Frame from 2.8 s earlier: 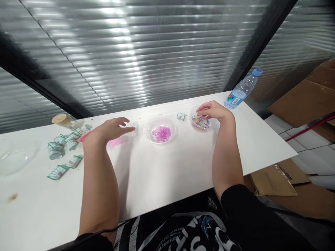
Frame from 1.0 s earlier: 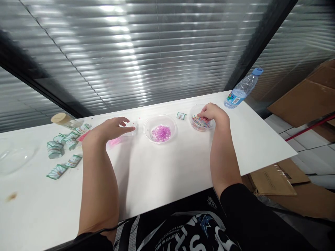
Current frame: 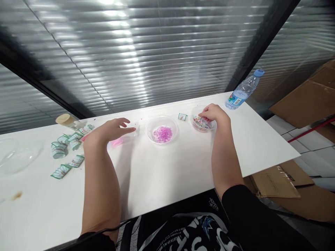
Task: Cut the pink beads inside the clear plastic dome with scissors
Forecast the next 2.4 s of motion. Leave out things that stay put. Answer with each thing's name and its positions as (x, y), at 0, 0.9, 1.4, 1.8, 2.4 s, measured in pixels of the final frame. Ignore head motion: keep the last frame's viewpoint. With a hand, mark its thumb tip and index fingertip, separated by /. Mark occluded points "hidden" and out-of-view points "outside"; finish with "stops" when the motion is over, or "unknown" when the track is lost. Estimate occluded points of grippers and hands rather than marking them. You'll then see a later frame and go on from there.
left hand: (136, 128)/(129, 123) (136, 129)/(130, 124) (131, 128)/(125, 125) (131, 130)/(126, 126) (151, 131)/(146, 129)

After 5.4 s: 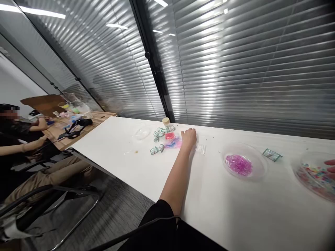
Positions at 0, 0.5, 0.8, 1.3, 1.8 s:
left hand: (193, 134)/(196, 135) (207, 124)/(208, 127) (206, 125)/(206, 127) (196, 132)/(197, 132) (199, 132)/(198, 131)

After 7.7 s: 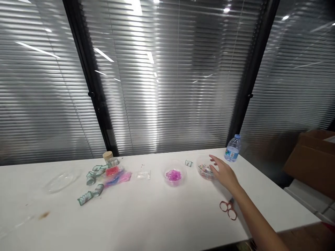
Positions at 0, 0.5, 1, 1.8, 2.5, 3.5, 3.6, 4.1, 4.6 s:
rose-gold scissors: (230, 204) (233, 204) (241, 210) (189, 157) (181, 167) (182, 169) (182, 168) (183, 167) (188, 162)
clear plastic dome with pink beads: (174, 174) (174, 174) (174, 174) (167, 175) (163, 168) (171, 178) (172, 179) (172, 180) (172, 177)
right hand: (212, 166)/(209, 158) (230, 214)/(230, 216) (248, 222)/(250, 224) (188, 163)/(186, 166) (176, 171)/(177, 178) (182, 179)/(187, 179) (181, 179)/(188, 178) (181, 175)/(186, 178) (186, 166)/(188, 173)

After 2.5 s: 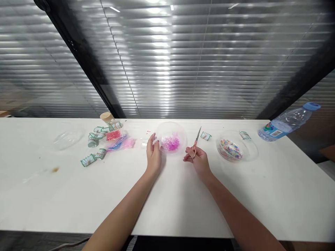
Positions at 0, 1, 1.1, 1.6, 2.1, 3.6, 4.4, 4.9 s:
rose-gold scissors: (195, 144) (198, 148) (198, 148) (198, 145) (207, 140) (196, 165) stops
clear plastic dome with pink beads: (171, 139) (180, 154) (181, 155) (181, 157) (182, 154) stops
left hand: (159, 141)/(156, 134) (179, 159)/(184, 155) (180, 160)/(186, 156) (183, 155)/(185, 160) (175, 151)/(177, 149) (180, 159)/(179, 155) (181, 162)/(180, 159) (181, 164)/(180, 153)
right hand: (187, 147)/(187, 152) (194, 158)/(202, 159) (194, 158)/(203, 159) (193, 153)/(200, 157) (203, 143)/(203, 151) (200, 176)/(211, 176) stops

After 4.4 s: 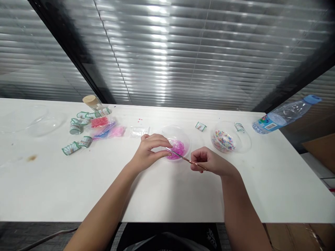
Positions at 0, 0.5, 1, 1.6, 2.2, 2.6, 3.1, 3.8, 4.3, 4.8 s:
rose-gold scissors: (186, 160) (187, 159) (186, 159) (187, 161) (183, 148) (169, 161) stops
left hand: (172, 153)/(171, 150) (172, 156)/(172, 143) (170, 153)/(171, 151) (171, 153)/(172, 152) (164, 142)/(161, 136) (158, 143)/(160, 149) (159, 142)/(161, 149) (162, 143)/(164, 150) stops
right hand: (190, 167)/(200, 168) (190, 167)/(200, 169) (190, 168)/(202, 169) (187, 171)/(202, 169) (178, 159)/(192, 162) (162, 173)/(179, 176) (163, 171)/(172, 174) (161, 171)/(173, 171) (162, 170)/(176, 172) (163, 168)/(177, 173)

